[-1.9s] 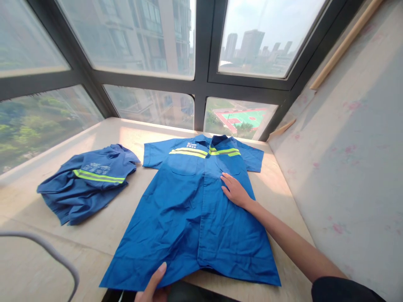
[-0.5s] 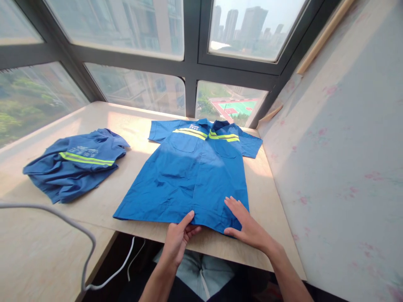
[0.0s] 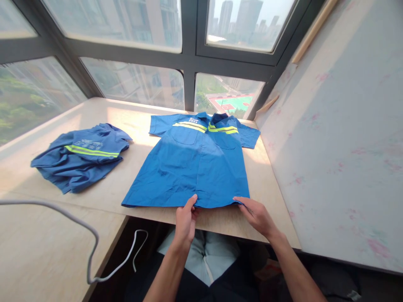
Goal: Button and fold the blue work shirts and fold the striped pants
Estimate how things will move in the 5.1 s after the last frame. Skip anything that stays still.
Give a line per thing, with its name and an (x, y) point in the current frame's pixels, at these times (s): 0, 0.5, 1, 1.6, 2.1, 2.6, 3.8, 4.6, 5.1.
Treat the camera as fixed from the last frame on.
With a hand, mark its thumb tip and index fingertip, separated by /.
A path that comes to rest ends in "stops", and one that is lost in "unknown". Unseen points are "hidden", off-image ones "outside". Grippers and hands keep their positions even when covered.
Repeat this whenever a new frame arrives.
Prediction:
blue work shirt with yellow stripes: (198, 162) (197, 163) (197, 170) (196, 171) (195, 167) (194, 168) (199, 163) stops
left hand: (198, 195)/(193, 199) (197, 196)/(195, 193) (199, 211)/(208, 226) (177, 177)/(172, 168) (172, 187)/(159, 177) (174, 187)/(158, 176) (200, 183)/(203, 184) (201, 182)/(203, 182) (205, 180)/(206, 181)
right hand: (240, 205)/(232, 198) (247, 212)/(239, 210) (242, 219)/(234, 212) (197, 166)/(191, 161) (192, 153)/(197, 145) (198, 155)/(198, 148) (209, 184)/(204, 185) (210, 186)/(207, 189) (210, 185)/(207, 188)

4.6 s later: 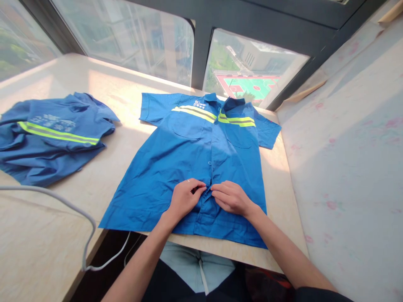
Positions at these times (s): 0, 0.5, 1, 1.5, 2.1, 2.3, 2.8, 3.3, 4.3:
left hand: (204, 187)/(206, 187) (210, 185)/(210, 185) (204, 187)/(208, 186) (202, 185)/(206, 184) (202, 189)/(207, 178) (200, 191)/(208, 179) (201, 187)/(208, 180) (204, 184)/(205, 180) (210, 184)/(202, 177)
right hand: (215, 196)/(211, 197) (216, 194)/(211, 196) (215, 198)/(209, 198) (218, 198)/(214, 192) (211, 186)/(210, 187) (209, 186)/(206, 190) (207, 188)/(204, 189) (209, 186)/(207, 187) (211, 188)/(204, 184)

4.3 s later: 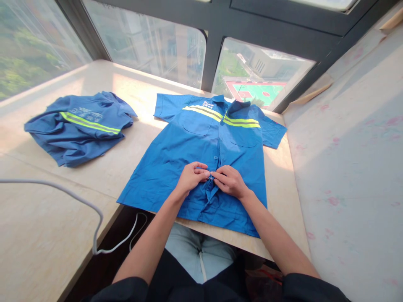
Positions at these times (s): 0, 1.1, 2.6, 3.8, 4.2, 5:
left hand: (214, 174)/(207, 168) (208, 181)/(210, 172) (207, 179)/(211, 173) (208, 180)/(207, 171) (208, 180)/(206, 170) (208, 173)/(207, 177)
right hand: (215, 178)/(209, 175) (212, 177)/(209, 176) (214, 175)/(210, 176) (214, 179)/(214, 184) stops

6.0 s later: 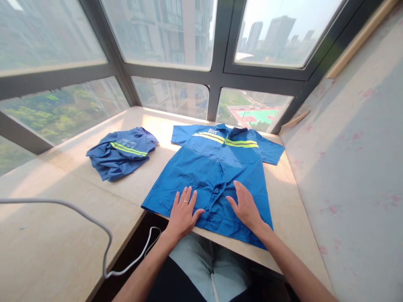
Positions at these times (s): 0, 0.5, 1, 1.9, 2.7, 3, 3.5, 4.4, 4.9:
left hand: (200, 208)/(196, 191) (168, 197)/(159, 188) (174, 192)/(166, 181) (200, 153)/(196, 146) (185, 137)/(183, 133) (187, 138)/(184, 133) (217, 164)/(217, 168) (216, 174)/(218, 175) (215, 172)/(218, 174)
right hand: (228, 197)/(232, 182) (239, 206)/(245, 193) (244, 211)/(249, 197) (216, 174)/(213, 165) (217, 175)/(214, 169) (219, 174)/(214, 169) (221, 174)/(216, 172) (223, 171)/(220, 174) (219, 169)/(217, 173)

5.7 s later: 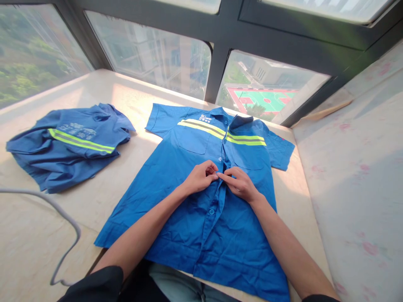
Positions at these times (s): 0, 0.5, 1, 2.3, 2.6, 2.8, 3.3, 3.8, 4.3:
right hand: (225, 179)/(214, 175) (224, 178)/(215, 176) (222, 179)/(215, 178) (223, 180)/(216, 179) (223, 178)/(217, 178) (222, 178)/(217, 178) (222, 179)/(216, 179) (222, 180)/(219, 179) (217, 182)/(217, 182)

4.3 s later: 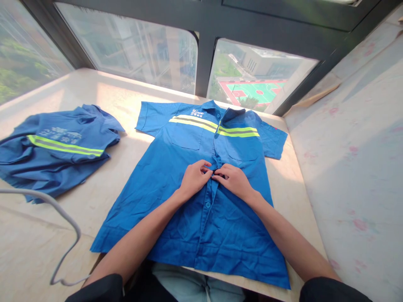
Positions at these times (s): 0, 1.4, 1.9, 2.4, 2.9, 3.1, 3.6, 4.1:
left hand: (210, 172)/(212, 167) (208, 171)/(211, 166) (211, 173)/(210, 160) (212, 180)/(206, 162) (211, 171)/(199, 153) (202, 144)/(195, 134) (209, 133)/(203, 132) (190, 109)/(189, 106)
right hand: (213, 176)/(213, 176) (210, 175)/(213, 173) (218, 175)/(225, 159) (223, 184)/(231, 169) (222, 185)/(230, 170) unknown

